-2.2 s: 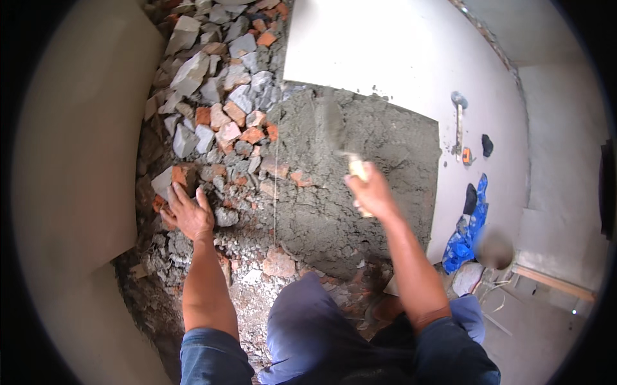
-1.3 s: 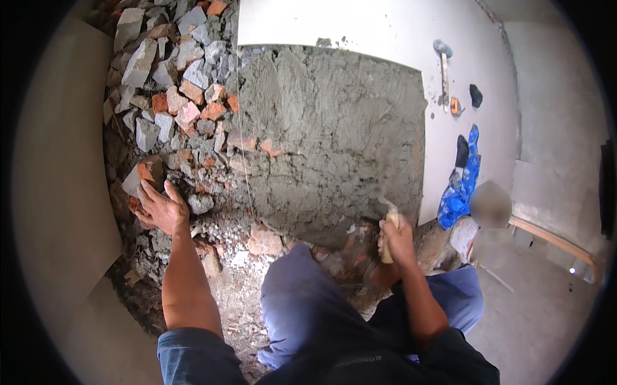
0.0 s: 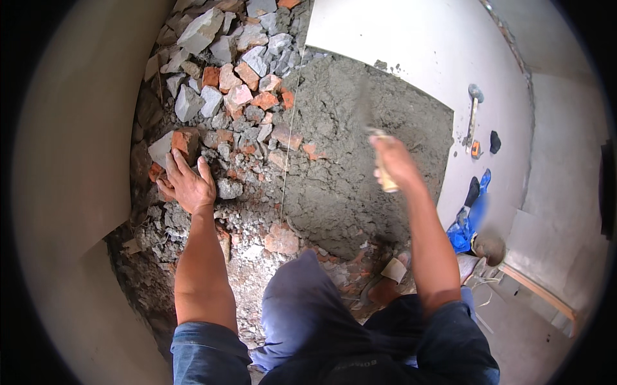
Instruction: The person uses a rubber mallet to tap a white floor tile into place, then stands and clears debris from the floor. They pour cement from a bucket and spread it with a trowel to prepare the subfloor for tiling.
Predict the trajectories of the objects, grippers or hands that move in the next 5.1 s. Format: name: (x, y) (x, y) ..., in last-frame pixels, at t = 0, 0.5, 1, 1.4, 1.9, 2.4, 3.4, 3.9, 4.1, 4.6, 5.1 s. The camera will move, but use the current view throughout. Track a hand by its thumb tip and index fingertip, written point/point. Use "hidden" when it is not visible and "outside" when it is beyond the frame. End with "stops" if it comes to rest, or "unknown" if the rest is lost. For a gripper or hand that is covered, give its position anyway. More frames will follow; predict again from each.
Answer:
steel trowel with wooden handle: (370, 130) (360, 109) (359, 88) (407, 115) (411, 139) (402, 253) (419, 139) (386, 150) (427, 143) (440, 137) (419, 167)
right hand: (375, 139)/(376, 147) (390, 136)/(399, 126) (377, 111)/(389, 110) (413, 140)/(422, 144) (417, 172)/(423, 173) (378, 261)/(381, 263) (424, 149)/(413, 155) (397, 172)/(406, 174) (431, 164)/(439, 167) (444, 149)/(447, 156) (429, 190)/(437, 190)

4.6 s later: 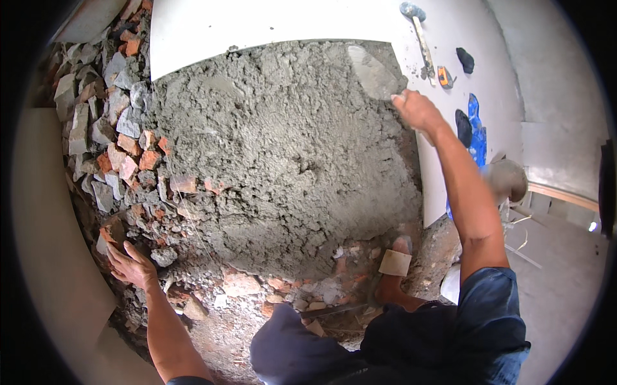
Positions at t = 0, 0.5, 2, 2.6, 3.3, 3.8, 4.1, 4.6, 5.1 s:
steel trowel with wooden handle: (383, 83) (372, 133) (401, 97) (400, 96) (269, 111) (249, 121) (249, 97) (269, 70) (303, 72)
right hand: (393, 95)/(404, 103) (397, 156)/(409, 150) (412, 108)/(418, 119) (401, 89)/(401, 106) (286, 117)/(292, 140) (285, 132)/(304, 126) (277, 107)/(296, 112) (294, 70)/(311, 65) (330, 74)/(356, 77)

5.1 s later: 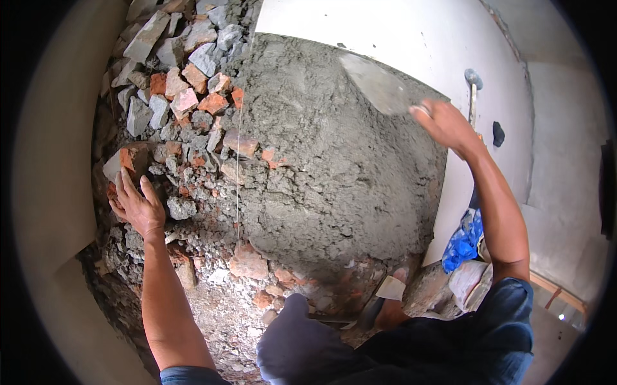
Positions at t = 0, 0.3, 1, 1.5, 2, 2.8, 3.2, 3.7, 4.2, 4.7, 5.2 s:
steel trowel with wooden handle: (390, 95) (376, 90) (325, 118) (428, 169) (436, 109) (458, 115) (445, 110) (440, 106) (380, 110) (350, 100) (431, 220)
right hand: (414, 108)/(428, 119) (399, 105)/(414, 112) (338, 130)/(339, 150) (432, 190)/(438, 197) (431, 141)/(442, 139) (465, 141)/(468, 133) (447, 137)/(453, 130) (439, 132)/(445, 127) (378, 137)/(386, 135) (351, 138)/(363, 137) (415, 230)/(418, 232)

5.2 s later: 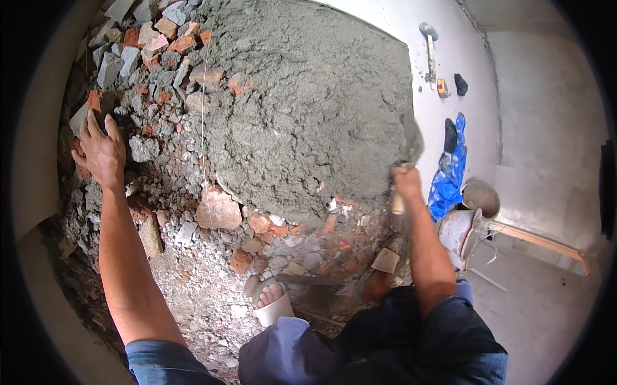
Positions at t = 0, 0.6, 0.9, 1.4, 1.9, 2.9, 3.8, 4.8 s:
steel trowel with wooden handle: (409, 154) (284, 101) (319, 124) (269, 87) (269, 104) (262, 36) (297, 39) outside
right hand: (395, 166)/(398, 170) (259, 128)/(263, 132) (316, 138)/(309, 149) (271, 89)/(279, 107) (287, 108)/(309, 121) (260, 41)/(261, 53) (301, 41)/(317, 52) (309, 9)/outside

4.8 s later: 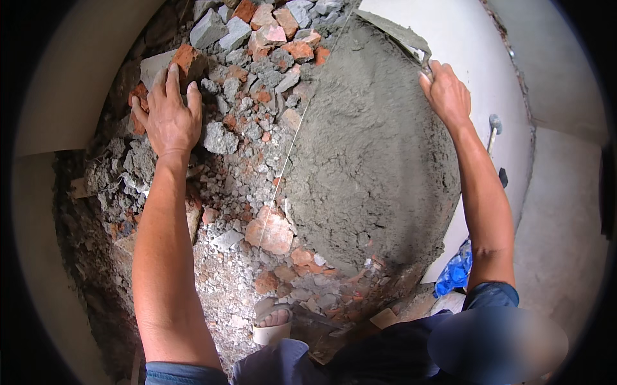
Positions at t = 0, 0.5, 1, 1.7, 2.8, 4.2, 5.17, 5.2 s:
steel trowel with wooden handle: (411, 46) (401, 64) (420, 156) (385, 205) (437, 143) (452, 222) (441, 245) (443, 247)
right hand: (424, 77)/(433, 70) (407, 107)/(413, 99) (419, 176)/(426, 166) (377, 227)/(388, 218) (433, 174)/(436, 166) (447, 246)/(451, 241) (438, 270)/(442, 267) (440, 273)/(443, 269)

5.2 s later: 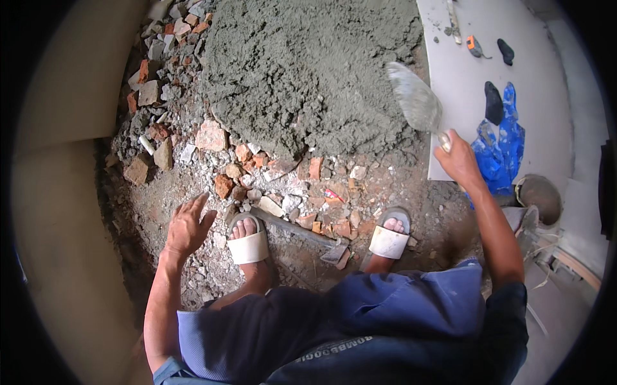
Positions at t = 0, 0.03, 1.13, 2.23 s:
steel trowel with wooden handle: (423, 113) (429, 115) (277, 147) (476, 235)
left hand: (216, 211)/(207, 191) (215, 211)/(206, 191) (258, 215)/(261, 206) (247, 241)/(244, 232)
right hand: (436, 147)/(442, 143) (441, 150)/(447, 147) (281, 170)/(295, 166) (464, 281)/(466, 278)

